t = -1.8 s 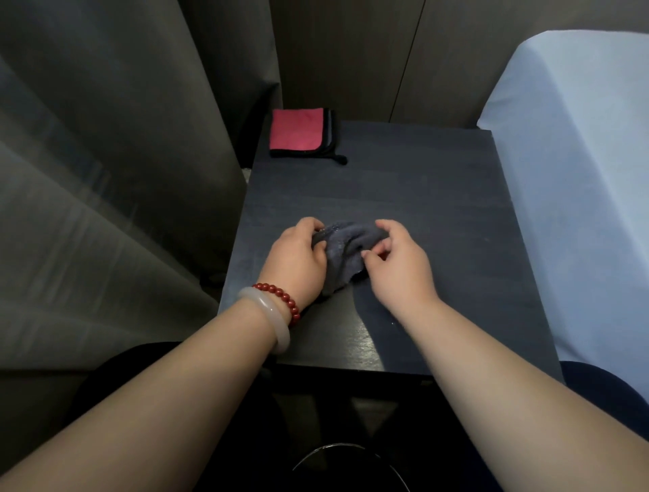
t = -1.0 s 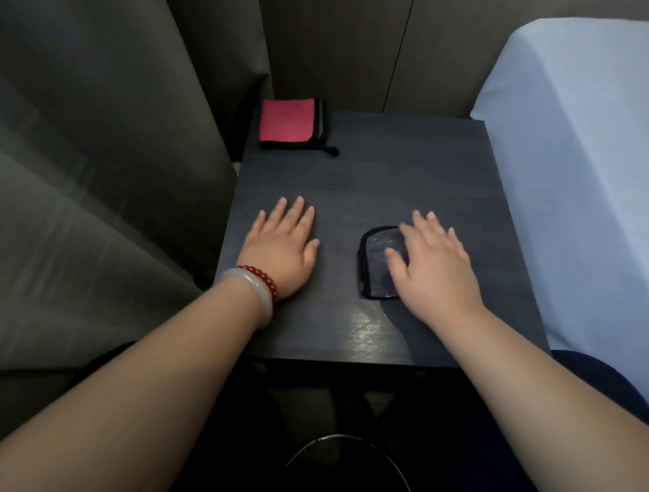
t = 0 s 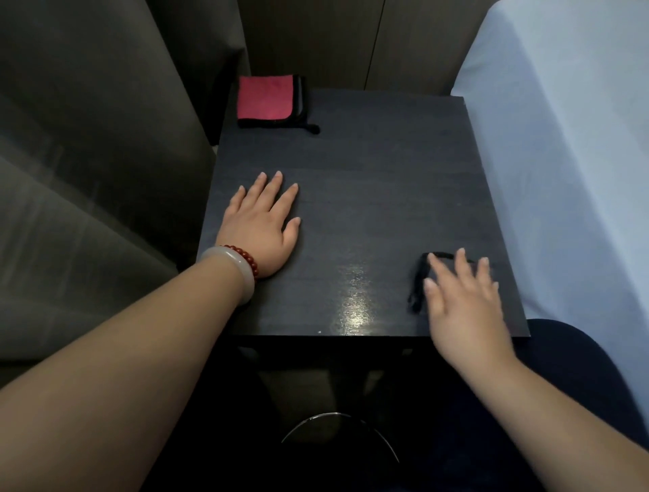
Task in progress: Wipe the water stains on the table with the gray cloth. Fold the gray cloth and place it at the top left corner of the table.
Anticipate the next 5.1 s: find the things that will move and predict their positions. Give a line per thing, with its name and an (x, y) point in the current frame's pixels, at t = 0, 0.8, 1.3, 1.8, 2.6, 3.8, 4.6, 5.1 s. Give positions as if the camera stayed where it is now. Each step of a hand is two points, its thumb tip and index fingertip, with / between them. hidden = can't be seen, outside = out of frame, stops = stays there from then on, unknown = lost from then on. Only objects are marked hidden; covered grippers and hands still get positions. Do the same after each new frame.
gray cloth: (454, 287) (320, 321) (308, 322) (354, 243) (343, 131) (324, 103) (331, 111) (289, 103)
pink cloth with black trim: (271, 101) (271, 101) (271, 101) (271, 101) (272, 119) (279, 172) (355, 182) (355, 170)
left hand: (297, 216)/(294, 179) (295, 216)/(293, 180) (296, 216)/(293, 180) (292, 191)/(288, 168) (283, 115)/(276, 103) (269, 152)/(268, 149) (337, 135)/(337, 105) (313, 119)/(317, 98)
right hand: (434, 280)/(436, 256) (300, 347)/(292, 305) (283, 351)/(278, 307) (325, 247)/(331, 215) (321, 129)/(328, 110) (307, 152)/(300, 140) (339, 196)/(347, 160) (343, 192)/(338, 181)

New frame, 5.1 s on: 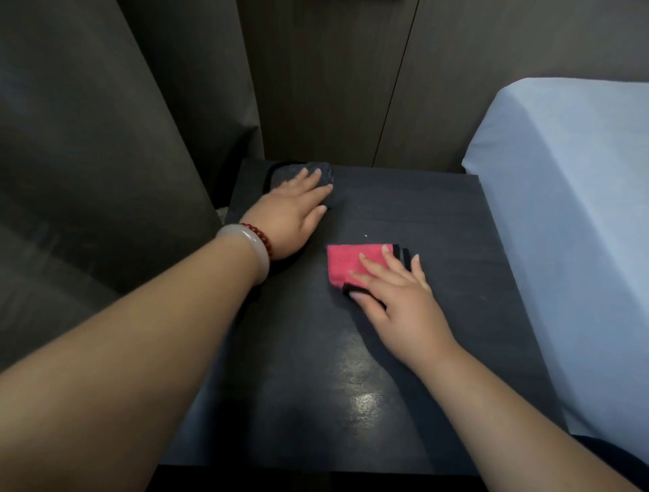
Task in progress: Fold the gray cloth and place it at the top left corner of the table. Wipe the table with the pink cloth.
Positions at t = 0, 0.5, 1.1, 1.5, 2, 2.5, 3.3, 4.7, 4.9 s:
pink cloth with black trim: (367, 270) (373, 254) (406, 300) (401, 271) (411, 191) (411, 186) (427, 190) (456, 350) (463, 383)
left hand: (322, 205)/(328, 182) (373, 258)/(337, 213) (380, 284)/(372, 246) (389, 275)/(378, 235) (399, 196)/(392, 168) (400, 185)/(393, 158) (415, 192)/(408, 164) (438, 345)/(428, 294) (443, 375)/(433, 319)
right hand: (354, 291)/(347, 273) (408, 203)/(388, 228) (425, 281)/(437, 242) (405, 282)/(411, 247) (410, 198)/(418, 173) (409, 183)/(422, 160) (423, 189)/(437, 165) (451, 346)/(472, 304) (457, 379)/(481, 331)

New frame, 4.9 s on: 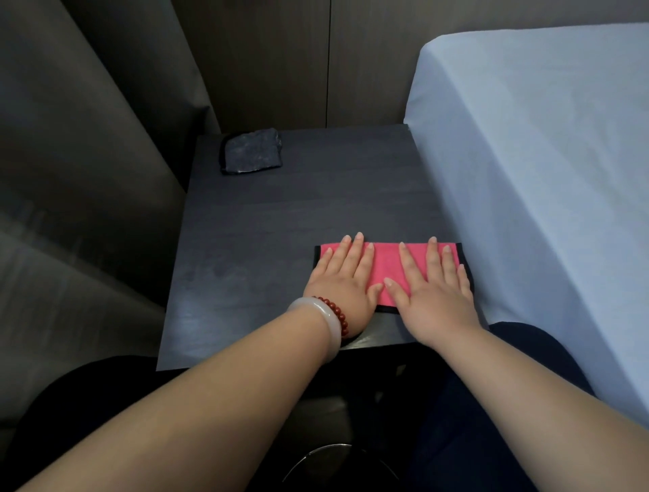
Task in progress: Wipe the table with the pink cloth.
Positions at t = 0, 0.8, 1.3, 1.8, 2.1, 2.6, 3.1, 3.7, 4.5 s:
gray cloth: (250, 152) (250, 152) (250, 152) (250, 152) (250, 152) (250, 152) (250, 152) (250, 152) (234, 153)
pink cloth with black trim: (389, 276) (399, 296) (377, 308) (312, 314) (305, 311) (311, 227) (311, 190) (315, 190) (302, 159)
left hand: (378, 277)/(368, 238) (387, 298)/(377, 254) (364, 314)/(354, 268) (301, 320)/(290, 273) (295, 310)/(281, 267) (300, 230)/(287, 197) (298, 186)/(288, 160) (258, 152)/(254, 136) (257, 159)/(252, 136)
right hand: (389, 278)/(406, 240) (399, 297)/(416, 258) (374, 312)/(393, 269) (308, 318)/(328, 272) (303, 319)/(315, 274) (311, 232)/(316, 201) (312, 194)/(315, 168) (303, 189)/(312, 153) (275, 150)/(286, 129)

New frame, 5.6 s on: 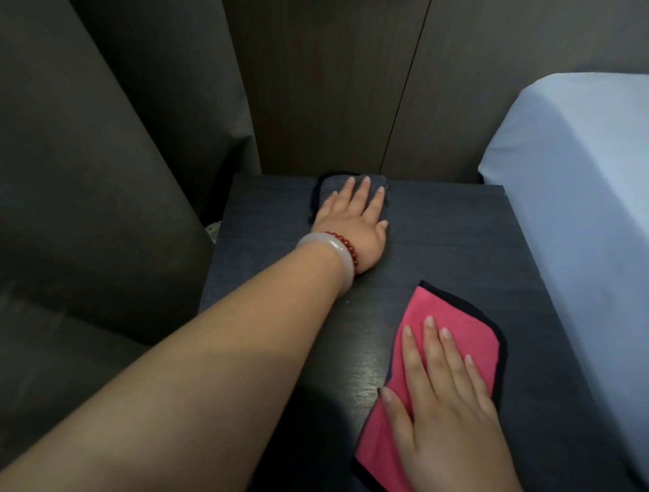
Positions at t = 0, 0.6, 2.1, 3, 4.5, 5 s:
gray cloth: (350, 200) (363, 204) stops
pink cloth with black trim: (434, 391) (411, 401) (374, 458) (298, 273) (345, 370) (346, 392)
left hand: (382, 217)/(377, 184) (269, 289)/(257, 249) (250, 308)/(250, 265) (245, 324)/(243, 283) (278, 222)/(280, 191) (277, 222)/(278, 191)
right hand: (389, 382)/(406, 334) (369, 398)/(376, 340) (363, 443)/(361, 411) (264, 273)/(269, 232) (302, 382)/(307, 319) (306, 406)/(316, 338)

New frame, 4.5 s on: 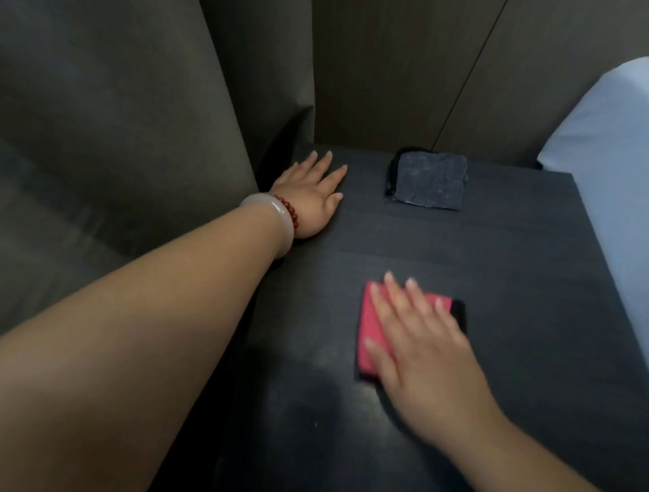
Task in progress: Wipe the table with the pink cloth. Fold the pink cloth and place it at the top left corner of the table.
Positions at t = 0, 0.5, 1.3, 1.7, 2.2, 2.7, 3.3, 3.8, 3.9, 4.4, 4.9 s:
pink cloth with black trim: (410, 336) (410, 356) (332, 474) (463, 426) (511, 410) (501, 409) (512, 353) (495, 314) (493, 314) (446, 298) (331, 170)
left hand: (340, 191)/(342, 162) (339, 191)/(340, 162) (333, 232)/(331, 194) (332, 235)/(329, 198) (329, 269)/(327, 229) (363, 307)/(360, 261) (438, 239)/(435, 188) (436, 223)/(435, 187) (449, 243)/(446, 203) (431, 267)/(430, 253) (355, 196)/(344, 155)
right hand: (367, 342)/(372, 285) (370, 364)/(380, 304) outside/(293, 409) (420, 425)/(443, 360) (467, 400)/(487, 342) (454, 397)/(480, 340) (471, 348)/(480, 290) (455, 310)/(462, 257) (476, 295)/(484, 253) (464, 273)/(480, 246) (371, 165)/(378, 148)

